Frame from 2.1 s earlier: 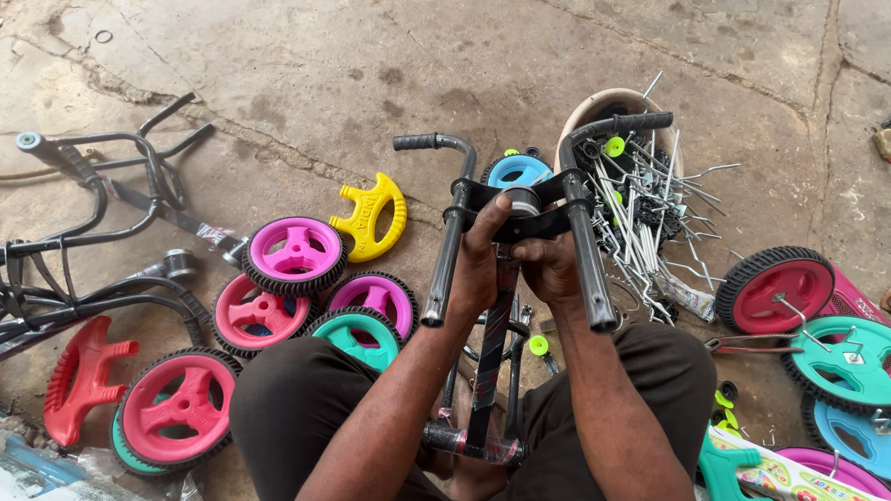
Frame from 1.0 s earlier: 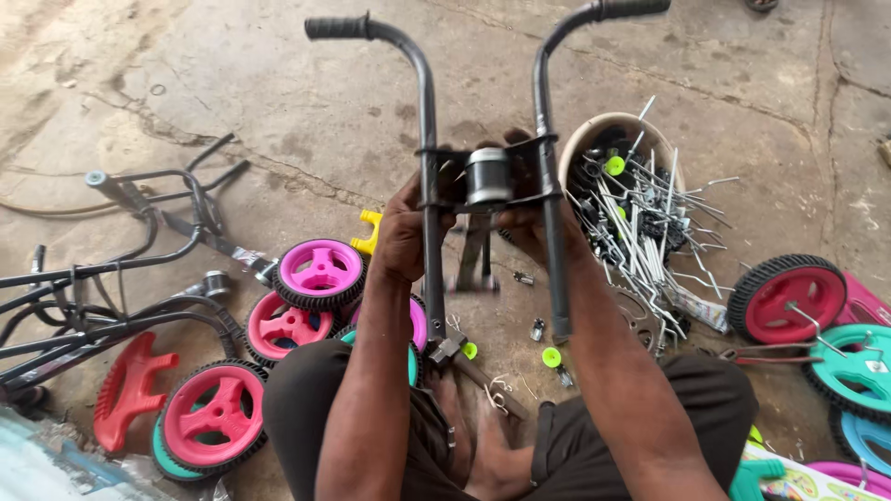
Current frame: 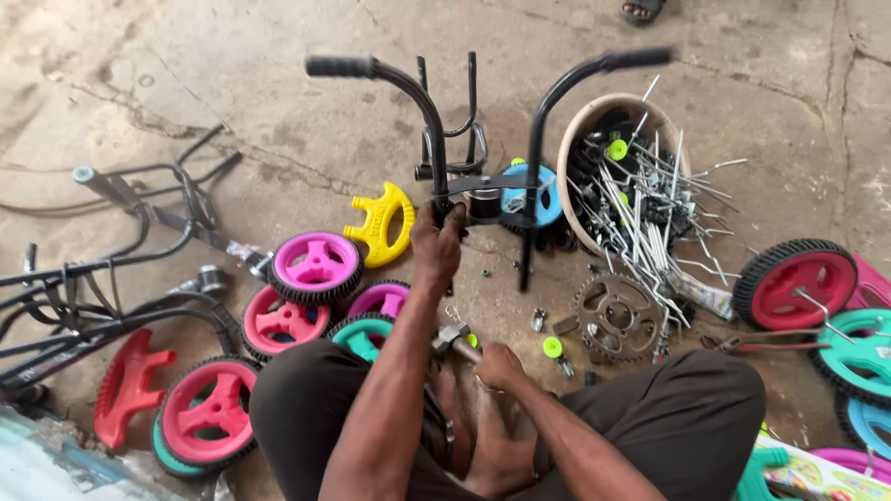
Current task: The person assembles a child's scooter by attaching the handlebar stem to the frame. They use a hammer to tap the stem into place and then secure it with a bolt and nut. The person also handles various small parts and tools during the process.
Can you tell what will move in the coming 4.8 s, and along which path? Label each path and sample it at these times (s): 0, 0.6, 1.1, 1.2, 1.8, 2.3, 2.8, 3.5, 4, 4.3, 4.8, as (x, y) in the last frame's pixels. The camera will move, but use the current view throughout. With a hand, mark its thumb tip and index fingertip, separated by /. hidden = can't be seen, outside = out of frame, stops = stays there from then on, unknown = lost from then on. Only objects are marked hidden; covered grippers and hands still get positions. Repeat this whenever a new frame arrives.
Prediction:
black scooter frame with handlebar: (483, 202) (486, 255) (477, 258) (473, 264) (481, 249) (490, 240) (483, 241) (483, 234) (492, 195) (494, 232) (508, 231)
hammer: (466, 349) (521, 287) (498, 255) (497, 261) (521, 278) (532, 315) (529, 340) stops
left hand: (460, 207)/(455, 205) (478, 284)/(468, 274) (470, 288)/(460, 280) (465, 287)/(461, 283) (466, 281)/(462, 269) (472, 274)/(465, 264) (468, 277)/(467, 266) (483, 260)/(470, 251) (473, 191)/(476, 214) (473, 235)/(480, 257) (483, 231)/(480, 243)
right hand: (478, 366)/(484, 352) (519, 314)/(528, 304) (500, 288)/(510, 257) (502, 286)/(510, 253) (515, 302)/(524, 299) (505, 295)/(512, 280) (470, 339)/(465, 333) (537, 295)/(537, 283) (552, 265)/(541, 254) (561, 298)/(552, 276) (584, 293)/(574, 270)

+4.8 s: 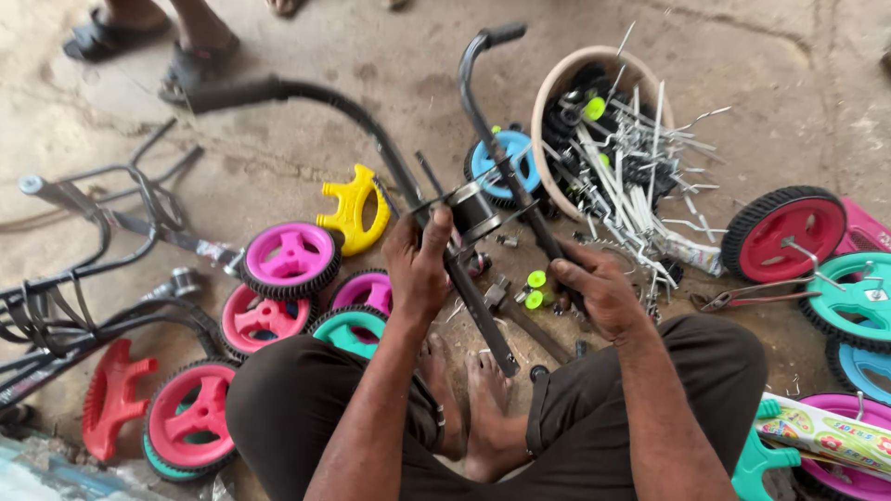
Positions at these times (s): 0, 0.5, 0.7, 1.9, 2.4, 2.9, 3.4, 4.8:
black scooter frame with handlebar: (473, 212) (454, 200) (447, 205) (375, 247) (377, 232) (432, 225) (358, 221) (438, 167)
left hand: (442, 215)/(444, 226) (419, 195)/(407, 184) (410, 211)/(396, 189) (348, 232)/(359, 211) (346, 225)/(338, 195) (465, 270)/(409, 185) (310, 205)/(323, 206) (452, 191)/(467, 162)
right hand: (558, 266)/(548, 243) (545, 264)/(526, 250) (531, 279)/(512, 258) (362, 418)/(387, 303) (372, 403)/(381, 300) (451, 379)/(426, 301) (498, 387)/(493, 346) (645, 348)/(650, 320)

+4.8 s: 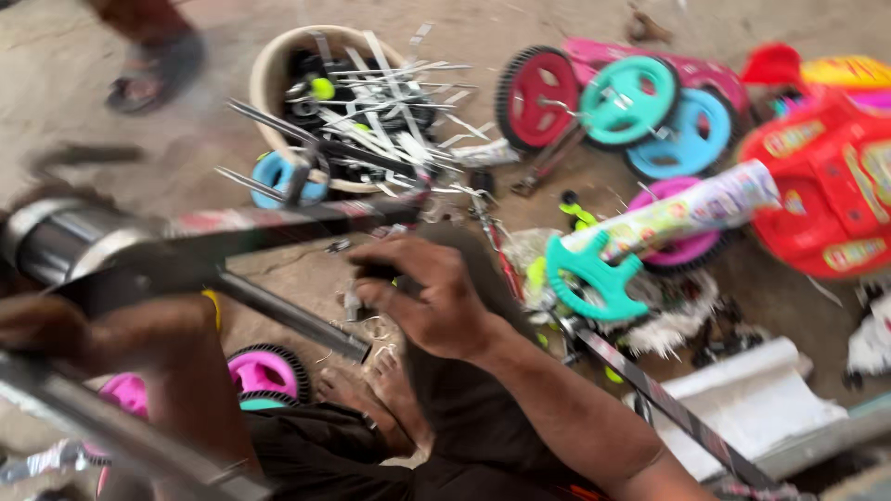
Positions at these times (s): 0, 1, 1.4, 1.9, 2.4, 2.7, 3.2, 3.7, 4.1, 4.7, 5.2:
black scooter frame with handlebar: (91, 250) (367, 180) (173, 146) (201, 230) (210, 264) (193, 271) (218, 268) (194, 265) (210, 265) (186, 268) (265, 202)
teal plastic backrest: (592, 278) (609, 285) (593, 294) (580, 284) (641, 202) (563, 207) stops
black scooter frame with handlebar: (592, 341) (592, 341) (592, 341) (592, 341) (592, 341) (601, 336) (561, 355) (672, 296) (884, 257) outside (858, 332)
left hand: (112, 265)/(145, 222) (302, 182)/(292, 172) (187, 210)/(169, 207) (208, 225)/(180, 226) (196, 246)/(190, 261) (168, 248)/(174, 251) (198, 236)/(201, 249) (167, 231)/(174, 239) (198, 239)/(191, 248) (160, 262)/(170, 270) (254, 171)/(241, 181)
right hand: (366, 290)/(360, 262) (574, 310)/(583, 295) (555, 313)/(562, 300) (559, 316)/(560, 282) (587, 262)/(601, 246) (566, 343)/(584, 329) (563, 369)/(567, 350) (637, 324)/(668, 281) (822, 251)/(840, 248) outside (653, 304)/(655, 294)

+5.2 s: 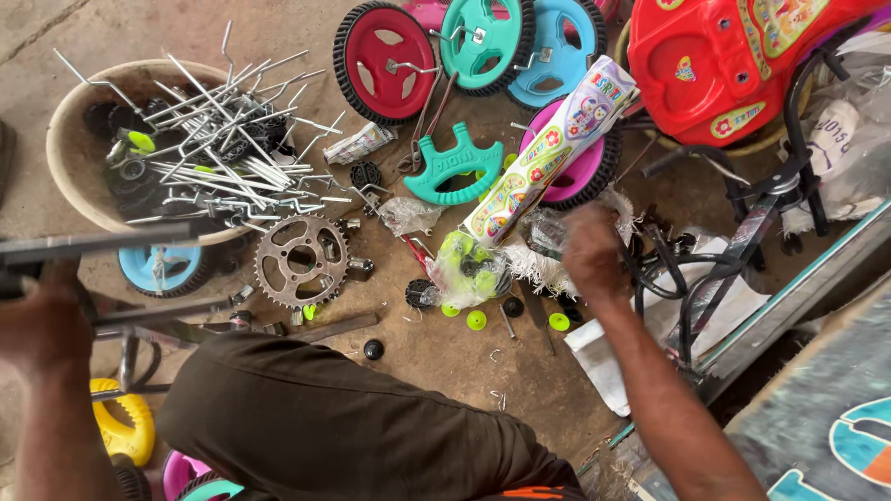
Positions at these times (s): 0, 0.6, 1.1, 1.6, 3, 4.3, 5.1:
black scooter frame with handlebar: (77, 292) (157, 122) (324, 104) stops
clear plastic bag of bolts: (560, 234) (585, 217) (591, 211) (578, 200) (592, 188) (592, 199) (622, 161)
left hand: (73, 254)/(68, 268) (191, 147)/(139, 130) (405, 176)/(398, 154) (509, 234)/(501, 233) (542, 197)/(532, 200) (530, 215)/(524, 216) (551, 231)/(546, 226)
right hand: (577, 225)/(576, 214) (534, 272)/(536, 270) (529, 271)/(532, 263) (505, 285)/(500, 279) (527, 217)/(524, 219) (570, 229)/(549, 229) (592, 214)/(562, 218)

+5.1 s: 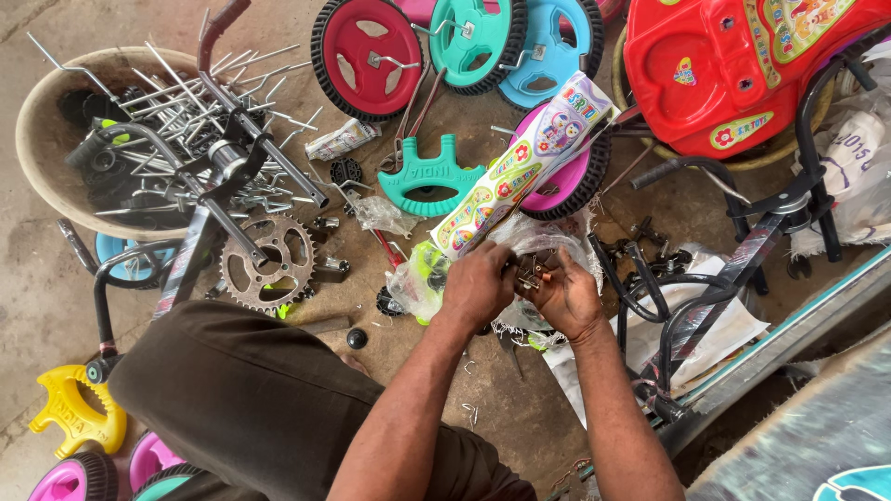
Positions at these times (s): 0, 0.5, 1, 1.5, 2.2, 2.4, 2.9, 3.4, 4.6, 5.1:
clear plastic bag of bolts: (540, 250) (536, 251) (536, 248) (536, 245) (537, 243) (537, 241) (536, 243) (534, 243) (539, 245) (543, 279)
right hand: (565, 246)/(534, 248) (568, 243)/(523, 247) (557, 246)/(516, 253) (557, 246)/(518, 250) (542, 259)/(520, 251) (537, 270)/(518, 253) (540, 260)/(519, 253) (537, 266)/(517, 251) (543, 258)/(523, 252) (567, 243)/(564, 235)

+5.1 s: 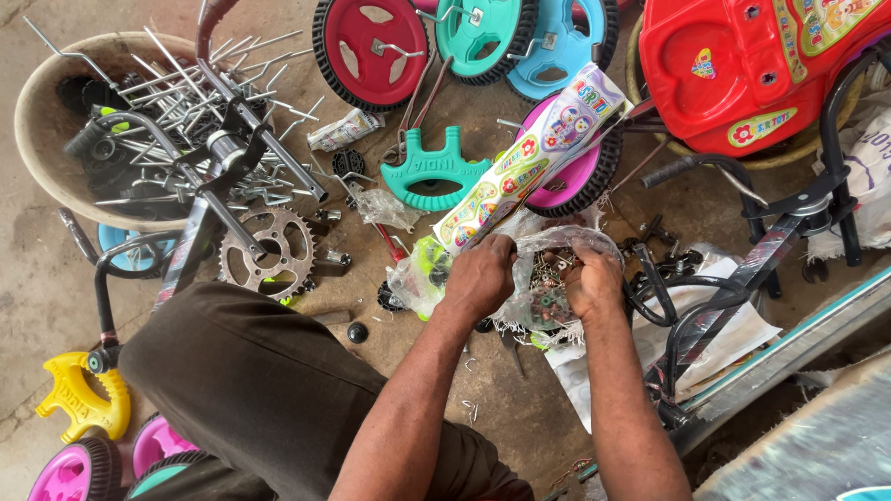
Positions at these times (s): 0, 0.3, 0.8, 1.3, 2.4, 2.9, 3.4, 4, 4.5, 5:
clear plastic bag of bolts: (550, 276) (546, 274) (540, 273) (536, 272) (540, 275) (545, 274) (544, 276) (543, 268) (544, 275) (534, 265)
left hand: (512, 255)/(508, 251) (520, 258)/(516, 254) (504, 285)/(501, 289) (502, 279)/(502, 271) (506, 282)/(509, 278) (506, 280)/(509, 274) (508, 283)/(512, 275) (508, 280)/(511, 274) (517, 292)/(517, 288) (485, 336)/(486, 333)
right hand: (575, 239)/(572, 230) (572, 237)/(570, 228) (563, 242)/(566, 236) (544, 255)/(545, 249) (549, 248)/(548, 247) (553, 264)/(552, 256) (540, 238)/(540, 236) (526, 235)/(531, 232) (568, 255)/(561, 258) (496, 299)/(495, 304)

